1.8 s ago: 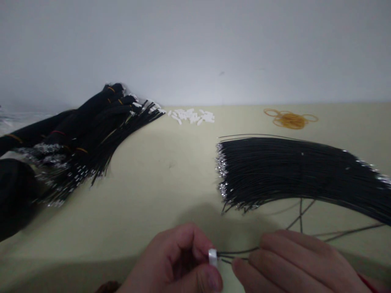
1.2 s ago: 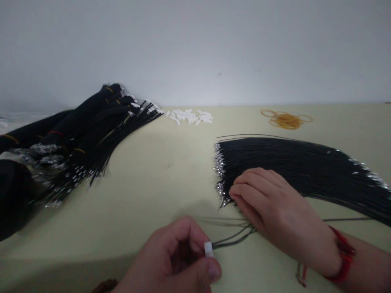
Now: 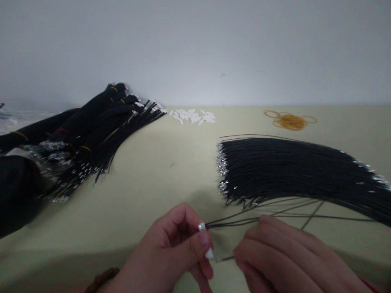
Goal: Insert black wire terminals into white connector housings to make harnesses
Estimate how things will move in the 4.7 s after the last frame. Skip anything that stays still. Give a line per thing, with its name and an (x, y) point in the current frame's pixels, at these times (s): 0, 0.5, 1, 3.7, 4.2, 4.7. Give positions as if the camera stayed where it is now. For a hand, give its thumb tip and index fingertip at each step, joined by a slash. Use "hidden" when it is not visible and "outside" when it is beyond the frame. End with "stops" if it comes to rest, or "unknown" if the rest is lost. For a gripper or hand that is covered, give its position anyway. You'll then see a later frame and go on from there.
white connector housing with black wires: (206, 241) (206, 242) (209, 246) (212, 259) stops
black wire with metal terminal: (307, 223) (301, 221) (304, 213) hidden hidden hidden
left hand: (217, 233)/(202, 241) (215, 236)/(203, 241) (222, 246)/(203, 247) (220, 248)/(209, 255) (222, 254)/(208, 255) (222, 252)/(206, 255)
right hand: (261, 249)/(245, 248) (255, 250)/(240, 247) (247, 220)/(233, 215) unknown

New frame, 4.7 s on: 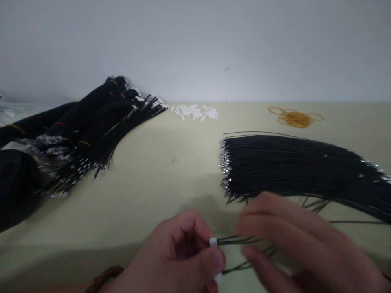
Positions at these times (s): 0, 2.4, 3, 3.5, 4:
white connector housing with black wires: (216, 260) (211, 243) (215, 254) (216, 252) (219, 259)
black wire with metal terminal: hidden hidden (248, 220) (309, 217) (317, 221)
left hand: (226, 253)/(209, 254) (226, 250)/(212, 246) (220, 266)/(217, 238) (223, 261)/(212, 243) (224, 269)/(215, 251)
right hand: (250, 217)/(235, 207) (260, 235)/(248, 234) (265, 219)/(252, 219) (261, 241)/(246, 247) (258, 238)/(241, 240)

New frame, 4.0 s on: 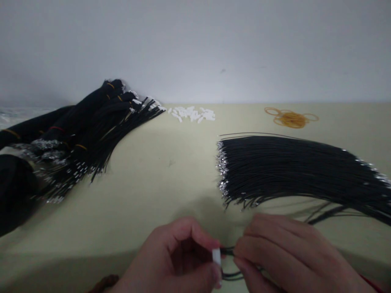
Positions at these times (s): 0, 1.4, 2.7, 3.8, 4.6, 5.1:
white connector housing with black wires: (217, 262) (217, 260) (217, 259) (215, 255) (218, 261) (216, 252)
left hand: (221, 272)/(213, 253) (222, 265)/(214, 250) (225, 268)/(217, 248) (219, 259)/(210, 243) (221, 265)/(216, 248) (219, 257)/(212, 240)
right hand: (254, 239)/(237, 241) (236, 248)/(234, 235) (244, 196)/(235, 191) (258, 250)/(241, 245) (254, 248)/(239, 251) (242, 191)/(237, 190)

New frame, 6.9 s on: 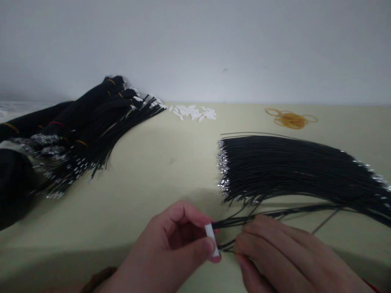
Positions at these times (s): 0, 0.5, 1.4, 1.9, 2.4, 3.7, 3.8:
black wire with metal terminal: hidden hidden (305, 215) (301, 216) (296, 217) hidden hidden
right hand: (237, 251)/(239, 231) (249, 253)/(234, 251) (269, 239)/(247, 243) (237, 254)/(242, 239) (251, 241)/(232, 245) unknown

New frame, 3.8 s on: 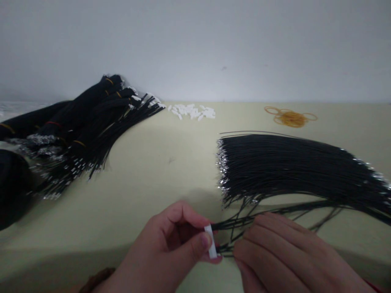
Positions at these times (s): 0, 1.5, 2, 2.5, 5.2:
right hand: (255, 255)/(240, 253) (303, 206)/(284, 209) (338, 234)/(326, 238) (347, 185)/(339, 195) unknown

